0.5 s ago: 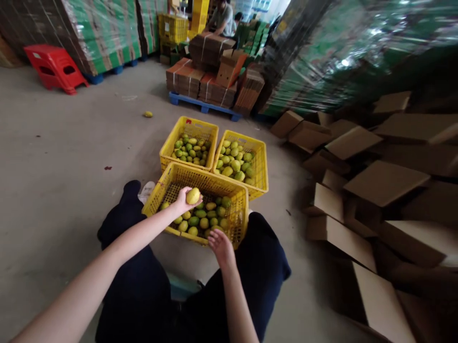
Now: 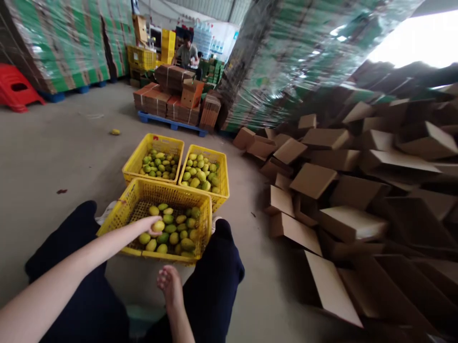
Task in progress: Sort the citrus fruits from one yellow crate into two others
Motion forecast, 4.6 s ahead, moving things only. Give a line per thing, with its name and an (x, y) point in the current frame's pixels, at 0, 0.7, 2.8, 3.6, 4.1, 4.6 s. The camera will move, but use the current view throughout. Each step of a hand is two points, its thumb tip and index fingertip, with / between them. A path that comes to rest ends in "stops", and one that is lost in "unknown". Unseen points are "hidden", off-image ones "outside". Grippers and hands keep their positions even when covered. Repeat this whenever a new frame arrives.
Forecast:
large yellow-green citrus fruit: (157, 226) (143, 235) (145, 224) (127, 238) (135, 240) (160, 193)
green citrus fruit: hidden hidden hidden (153, 243) (157, 231) (179, 197)
left hand: (167, 213)/(164, 213) (150, 216)/(151, 221) (146, 214)/(144, 216) (121, 226)/(132, 220) (131, 225)/(146, 240) (163, 197)/(160, 183)

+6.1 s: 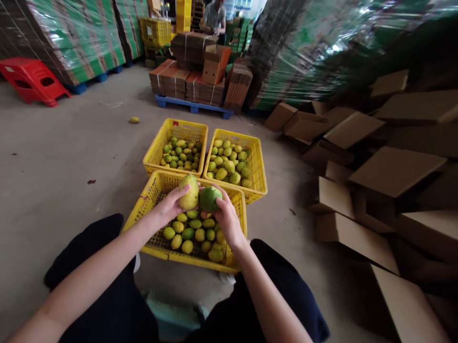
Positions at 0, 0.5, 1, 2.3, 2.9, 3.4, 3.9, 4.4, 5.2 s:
large yellow-green citrus fruit: (188, 192) (179, 190) (195, 191) (215, 202) (221, 187) (210, 200) (218, 196) (214, 217) (212, 195)
green citrus fruit: (210, 199) (208, 193) (191, 207) (192, 191) (197, 183) (188, 190) (179, 189) (180, 209) (185, 187)
left hand: (191, 184)/(198, 185) (174, 173)/(192, 183) (193, 187)/(203, 189) (190, 176)/(201, 193) (198, 196)/(195, 170) (198, 190)/(189, 183) (180, 172)/(191, 176) (187, 185)/(184, 201) (178, 181)/(191, 178)
right hand: (216, 197)/(210, 187) (204, 191)/(210, 189) (179, 215)/(190, 195) (223, 182)/(204, 204) (218, 191)/(225, 176) (201, 197)/(207, 193) (227, 185)/(212, 179) (221, 198)/(205, 203) (220, 191)/(213, 182)

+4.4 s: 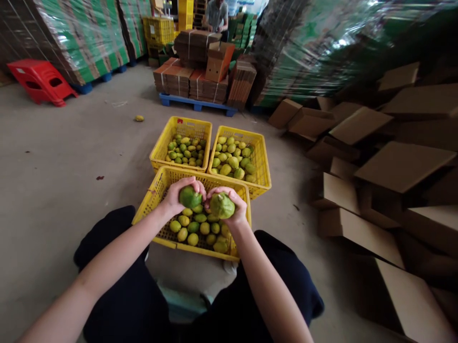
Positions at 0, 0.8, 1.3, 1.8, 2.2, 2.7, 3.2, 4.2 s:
large yellow-green citrus fruit: (222, 205) (218, 188) (222, 183) (221, 184) (220, 184) (214, 189) (235, 191) (192, 254)
green citrus fruit: (190, 197) (192, 180) (189, 178) (194, 179) (198, 180) (192, 173) (185, 280) hidden
left hand: (196, 175)/(193, 190) (185, 174)/(197, 172) (183, 170)/(198, 170) (205, 190)/(195, 168) (206, 194)/(199, 169) (185, 168)/(194, 163) (211, 254)/(210, 253) (171, 213)/(173, 211)
right hand: (228, 187)/(213, 193) (226, 183)/(219, 175) (231, 175)/(221, 177) unknown

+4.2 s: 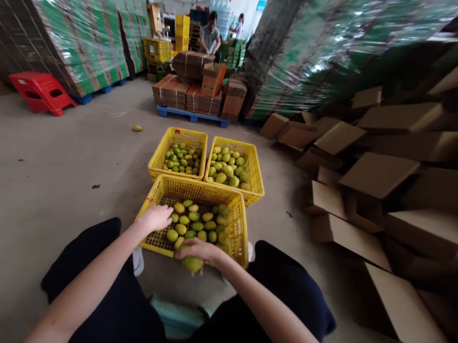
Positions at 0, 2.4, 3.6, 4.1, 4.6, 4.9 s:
small yellow citrus fruit: hidden hidden (185, 198) (191, 212) stops
large yellow citrus fruit: hidden hidden hidden (247, 193) (290, 200) (285, 197)
left hand: (170, 220)/(172, 218) (161, 232)/(159, 230) (202, 198)/(199, 193) (183, 206)/(182, 208) (195, 209)/(194, 208) (200, 210)/(199, 207)
right hand: (174, 255)/(179, 253) (199, 214)/(194, 203) (224, 197)/(225, 194) (254, 184)/(243, 186) (298, 195)/(289, 194) (294, 193)/(284, 193)

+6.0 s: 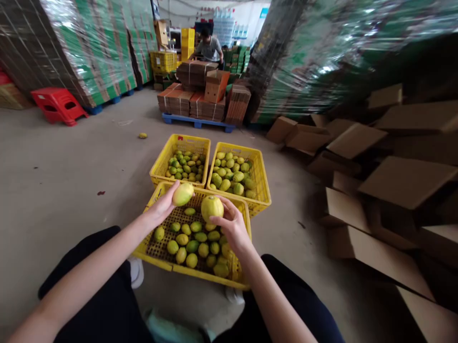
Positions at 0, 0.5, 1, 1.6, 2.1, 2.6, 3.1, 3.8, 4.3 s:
small yellow citrus fruit: (183, 194) (176, 186) (190, 198) (196, 198) (194, 199) (195, 195) (193, 185) (183, 194) (189, 196)
large yellow citrus fruit: (212, 209) (207, 197) (211, 198) (218, 199) (213, 205) (216, 196) (216, 193) (210, 203) (216, 200)
left hand: (181, 181)/(189, 190) (170, 173)/(181, 183) (191, 210)/(189, 187) (196, 208)/(196, 191) (189, 188)/(197, 198) (196, 203)/(196, 187) (189, 191)/(189, 181) (181, 181)/(188, 187) (187, 185)/(193, 186)
right hand: (211, 216)/(215, 198) (201, 204)/(210, 187) (206, 207)/(214, 188) (211, 203)/(222, 190) (217, 188)/(205, 202) (208, 200)/(221, 184) (208, 203)/(220, 180) (209, 196)/(215, 195) (225, 193)/(218, 193)

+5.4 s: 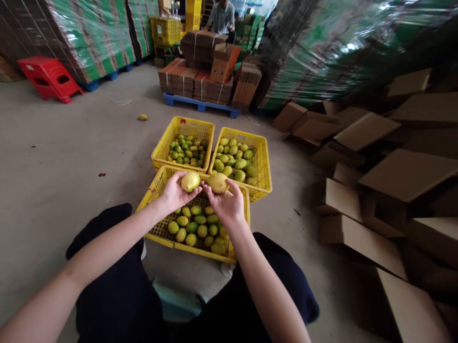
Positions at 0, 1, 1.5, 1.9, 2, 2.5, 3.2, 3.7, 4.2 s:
small yellow citrus fruit: (190, 181) (197, 177) (202, 182) (189, 182) (187, 182) (183, 182) (182, 179) (191, 181) (187, 194)
large yellow citrus fruit: (218, 183) (217, 184) (222, 192) (238, 208) (292, 252) (258, 213) (239, 191) (225, 197) (228, 206)
left hand: (188, 173)/(199, 174) (203, 190)/(200, 169) (204, 193)/(200, 174) (190, 176)/(197, 175) (188, 174)/(196, 174) (184, 175)/(190, 175) (185, 173)/(186, 169) (188, 173)/(194, 172) (195, 179)/(193, 189)
right hand: (225, 177)/(215, 177) (205, 190)/(215, 171) (215, 199)/(229, 180) (240, 203)/(238, 180) (266, 283)/(294, 205) unknown

